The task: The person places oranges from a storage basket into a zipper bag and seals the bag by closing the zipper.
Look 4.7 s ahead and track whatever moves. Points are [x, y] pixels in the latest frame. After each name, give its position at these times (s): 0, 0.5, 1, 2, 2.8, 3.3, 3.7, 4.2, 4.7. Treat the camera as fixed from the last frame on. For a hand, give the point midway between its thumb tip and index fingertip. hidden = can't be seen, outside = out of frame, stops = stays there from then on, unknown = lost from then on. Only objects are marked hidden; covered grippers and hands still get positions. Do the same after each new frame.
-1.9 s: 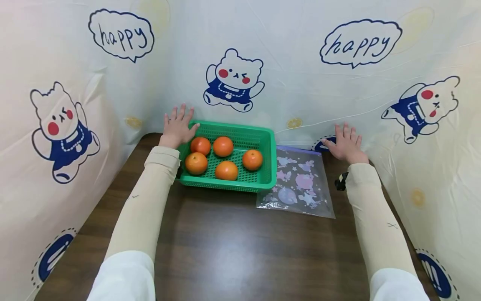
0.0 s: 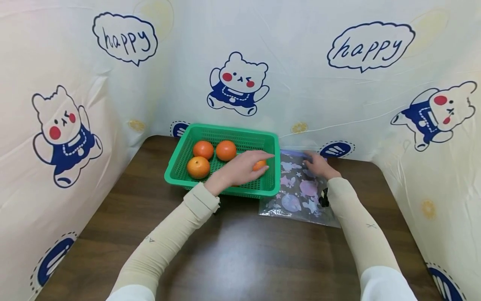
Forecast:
clear patterned zipper bag with purple seal: [300, 186] [301, 185] [301, 187] [319, 213] [331, 221] [332, 222] [333, 219] [331, 213] [331, 215]
left hand: [265, 162] [298, 193] [307, 204] [291, 193] [284, 189] [288, 195] [292, 197] stops
right hand: [298, 157] [297, 157] [295, 159] [297, 174] [300, 184] [299, 188] [299, 188] [299, 183] [306, 187]

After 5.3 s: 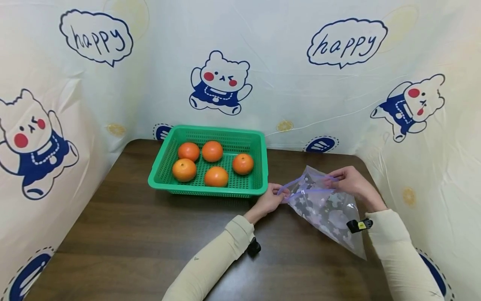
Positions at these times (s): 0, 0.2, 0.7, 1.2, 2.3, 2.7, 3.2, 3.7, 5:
clear patterned zipper bag with purple seal: [325, 209] [329, 211] [336, 207] [332, 191] [323, 173] [315, 175] [310, 172] [307, 173] [304, 172]
left hand: [281, 194] [282, 195] [292, 197] [295, 174] [281, 157] [279, 155] [276, 154] [265, 154] [243, 161]
right hand: [320, 182] [331, 181] [348, 179] [346, 172] [352, 161] [338, 154] [327, 148] [322, 146] [318, 146]

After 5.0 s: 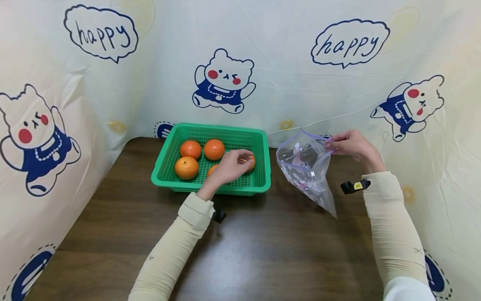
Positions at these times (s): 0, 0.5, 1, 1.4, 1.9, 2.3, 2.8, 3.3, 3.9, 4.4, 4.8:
left hand: [246, 159] [243, 158] [239, 158] [237, 159] [231, 158] [229, 159] [227, 159] [223, 160] [222, 161] [217, 162] [218, 166]
right hand: [320, 145] [318, 146] [313, 147] [313, 148] [311, 149] [312, 148] [313, 147] [311, 148] stops

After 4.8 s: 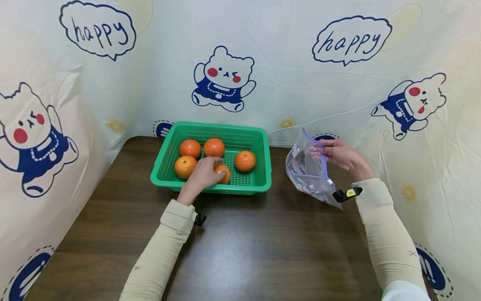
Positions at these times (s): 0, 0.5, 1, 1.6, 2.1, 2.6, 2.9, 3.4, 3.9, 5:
orange: [221, 174] [221, 173] [221, 174] [221, 173] [222, 168] [224, 165] [225, 160] [232, 155] [238, 144] [261, 153]
left hand: [218, 166] [217, 167] [216, 169] [217, 167] [218, 164] [219, 162] [221, 158] [227, 151] [237, 145] [252, 149]
right hand: [310, 147] [308, 148] [308, 145] [307, 145] [305, 145] [304, 144] stops

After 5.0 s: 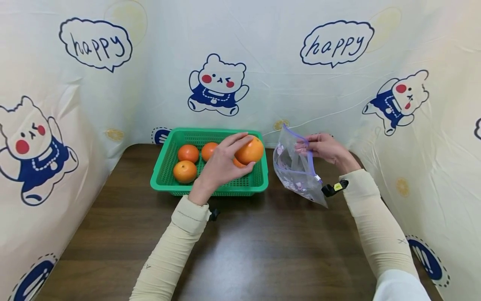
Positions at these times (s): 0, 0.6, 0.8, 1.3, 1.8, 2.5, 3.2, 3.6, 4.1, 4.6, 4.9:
orange: [250, 150] [259, 149] [264, 148] [275, 146] [280, 148] [278, 156] [274, 158] [275, 160] [313, 184] stops
left hand: [247, 150] [255, 149] [260, 149] [272, 147] [278, 150] [276, 156] [273, 158] [275, 160] [265, 156] [251, 159] [243, 159]

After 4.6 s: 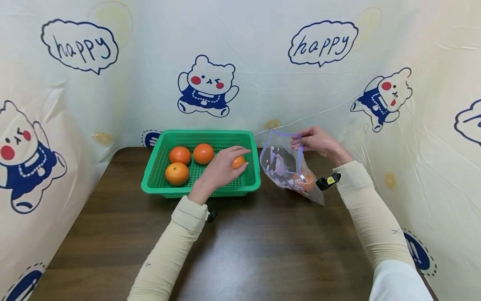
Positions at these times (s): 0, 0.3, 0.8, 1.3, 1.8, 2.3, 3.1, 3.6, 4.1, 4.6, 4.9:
left hand: [242, 159] [235, 159] [223, 161] [215, 161] [204, 162] [187, 161] [176, 166] [174, 166] [174, 171] stops

